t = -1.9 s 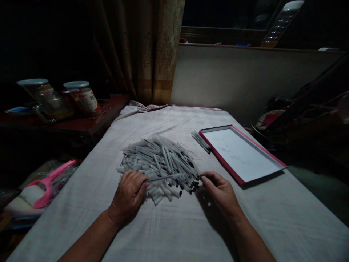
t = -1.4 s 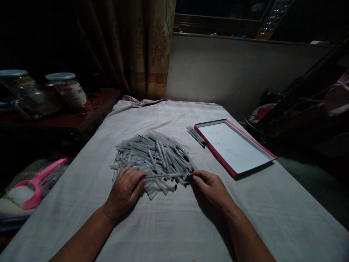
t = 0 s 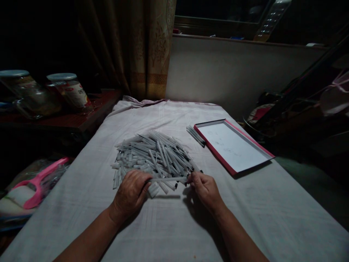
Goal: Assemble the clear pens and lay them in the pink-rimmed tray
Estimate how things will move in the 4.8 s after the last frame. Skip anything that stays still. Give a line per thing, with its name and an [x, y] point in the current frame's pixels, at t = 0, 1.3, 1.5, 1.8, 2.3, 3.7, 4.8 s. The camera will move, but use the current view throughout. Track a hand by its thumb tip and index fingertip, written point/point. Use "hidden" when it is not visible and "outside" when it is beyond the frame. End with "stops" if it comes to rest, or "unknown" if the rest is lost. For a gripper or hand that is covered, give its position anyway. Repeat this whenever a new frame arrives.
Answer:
clear gray pen: [168, 180] [163, 185] [163, 187] [159, 187] [156, 178] [196, 140] hidden
left hand: [149, 183]/[152, 179] [148, 186]/[152, 182] [149, 188]/[150, 189] [145, 184]/[132, 197] [142, 181]/[146, 176] [143, 177]/[149, 169] [147, 180]/[151, 176]
right hand: [191, 172]/[188, 185] [175, 185]/[177, 198] [177, 187]/[179, 197] [173, 188]/[175, 186] [167, 178]/[170, 190] [201, 148]/[204, 149] [177, 173]/[177, 177]

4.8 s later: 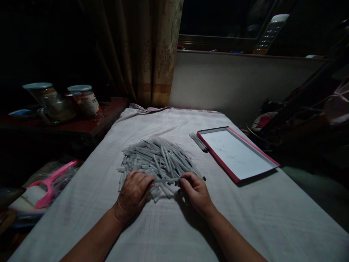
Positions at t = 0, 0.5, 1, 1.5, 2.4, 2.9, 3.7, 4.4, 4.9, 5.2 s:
clear gray pen: [166, 180] [175, 176] [175, 179] [173, 179] [174, 180] [174, 176] [175, 180] [169, 172] [175, 181] [176, 182]
left hand: [152, 183]/[155, 180] [162, 180]/[161, 178] [160, 183]/[161, 184] [160, 181]/[160, 183] [160, 182]/[161, 186] [159, 180]/[158, 180] [160, 183]/[160, 182] [156, 178]/[159, 174] [164, 185]/[164, 179] [165, 187]/[158, 190]
right hand: [180, 178]/[180, 183] [188, 176]/[187, 176] [191, 180]/[188, 179] [187, 180]/[186, 178] [191, 179]/[189, 179] [194, 175]/[194, 176] [191, 180]/[188, 183] [197, 171]/[194, 170] [188, 178]/[189, 193] [190, 176]/[190, 188]

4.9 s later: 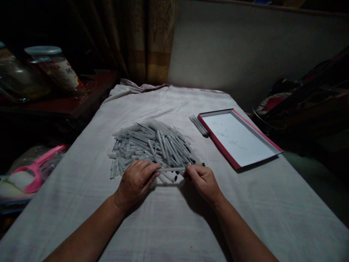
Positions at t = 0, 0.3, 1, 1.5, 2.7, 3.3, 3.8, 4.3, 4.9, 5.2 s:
clear gray pen: [171, 170] [171, 171] [179, 141] [197, 126] hidden hidden hidden hidden hidden hidden
left hand: [158, 174]/[159, 167] [159, 177]/[152, 178] [155, 168]/[160, 156] [148, 164]/[154, 158] [153, 173]/[156, 168] [155, 174]/[155, 172] stops
right hand: [186, 166]/[185, 181] [188, 164]/[187, 177] [190, 159]/[186, 151] [202, 136]/[201, 135] [184, 172]/[188, 180] [186, 174]/[182, 172] [185, 172]/[180, 165] [185, 171]/[181, 172] [185, 172]/[182, 171] [194, 167]/[192, 168]

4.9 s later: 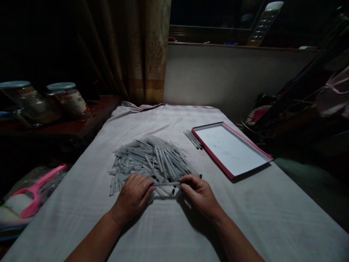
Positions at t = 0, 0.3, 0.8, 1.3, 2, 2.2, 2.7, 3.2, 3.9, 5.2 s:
clear gray pen: [166, 184] [166, 182] [167, 184] [194, 163] [174, 181] [173, 180] [172, 186] [165, 187] [171, 180] [190, 140]
left hand: [154, 187]/[154, 186] [153, 186]/[153, 185] [154, 187]/[154, 185] [136, 172]/[137, 167] [156, 190]/[162, 182] [159, 190]/[160, 185] [161, 193]/[158, 191] [152, 189]/[151, 195] [143, 175]/[141, 188] [146, 178]/[150, 173]
right hand: [182, 184]/[179, 184] [190, 179]/[188, 180] [189, 181]/[185, 182] [206, 167]/[203, 170] [191, 175]/[181, 190] [183, 179]/[182, 197] [184, 177]/[185, 192] [179, 188]/[175, 188] [184, 182]/[184, 186] [195, 149]/[197, 150]

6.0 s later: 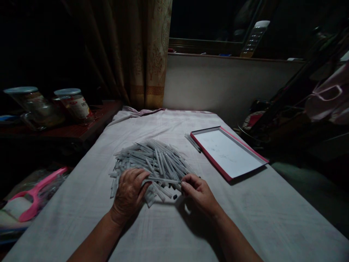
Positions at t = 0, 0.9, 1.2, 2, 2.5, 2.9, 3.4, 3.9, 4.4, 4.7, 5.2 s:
clear gray pen: [163, 180] [166, 182] [166, 183] [167, 180] [168, 181] [169, 181] [167, 183] [169, 182] [162, 171] [174, 182] [193, 161]
left hand: [148, 181]/[150, 174] [152, 186]/[151, 187] [152, 187]/[151, 187] [153, 186]/[153, 187] [154, 187]/[153, 188] [154, 187]/[153, 189] [154, 187]/[154, 186] [152, 186]/[153, 184] [146, 180]/[150, 173] [157, 189]/[162, 181] [144, 181]/[144, 184]
right hand: [179, 182]/[182, 187] [182, 182]/[181, 180] [183, 182]/[182, 182] [183, 181]/[182, 177] [184, 181]/[183, 181] [186, 180]/[185, 180] [190, 188]/[188, 192] [190, 182]/[188, 189] [191, 173]/[190, 179] [187, 175]/[186, 195] [201, 168]/[199, 168]

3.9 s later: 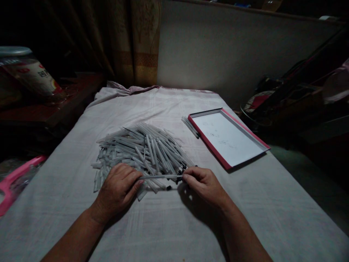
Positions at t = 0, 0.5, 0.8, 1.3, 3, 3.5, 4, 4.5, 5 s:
clear gray pen: [161, 176] [152, 164] [166, 178] [190, 151] [185, 125] [185, 130] stops
clear gray pen: hidden hidden hidden hidden hidden [157, 174] [153, 177] [144, 178] [141, 179]
left hand: [140, 180]/[142, 177] [132, 174]/[138, 166] [146, 184]/[153, 175] [130, 176]/[131, 179] [125, 167]/[130, 157] [136, 181]/[139, 175] [134, 184]/[137, 180] [126, 187]/[130, 177] [124, 184]/[125, 176]
right hand: [185, 175]/[183, 182] [186, 163]/[185, 169] [182, 169]/[180, 188] [199, 160]/[196, 158] [188, 136]/[189, 140] [171, 169]/[171, 168] [169, 171]/[173, 172] [163, 176]/[166, 172] [163, 175]/[166, 172]

